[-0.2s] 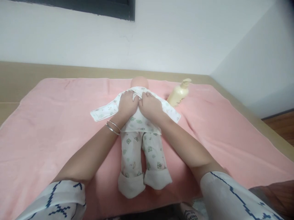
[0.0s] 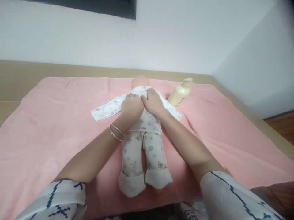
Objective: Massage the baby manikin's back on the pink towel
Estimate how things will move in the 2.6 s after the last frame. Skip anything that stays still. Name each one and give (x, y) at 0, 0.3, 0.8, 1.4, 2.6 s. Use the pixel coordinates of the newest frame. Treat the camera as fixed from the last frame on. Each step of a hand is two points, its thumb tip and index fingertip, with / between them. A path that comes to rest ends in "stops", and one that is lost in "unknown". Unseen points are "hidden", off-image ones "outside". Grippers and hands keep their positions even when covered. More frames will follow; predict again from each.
left hand: (137, 101)/(137, 102) (137, 100)/(138, 102) (135, 95)/(137, 96) (137, 96)/(137, 98) (138, 96)/(136, 102)
right hand: (143, 95)/(148, 90) (143, 96)/(146, 96) (141, 100)/(145, 93) (140, 98)/(144, 88) (143, 98)/(144, 99)

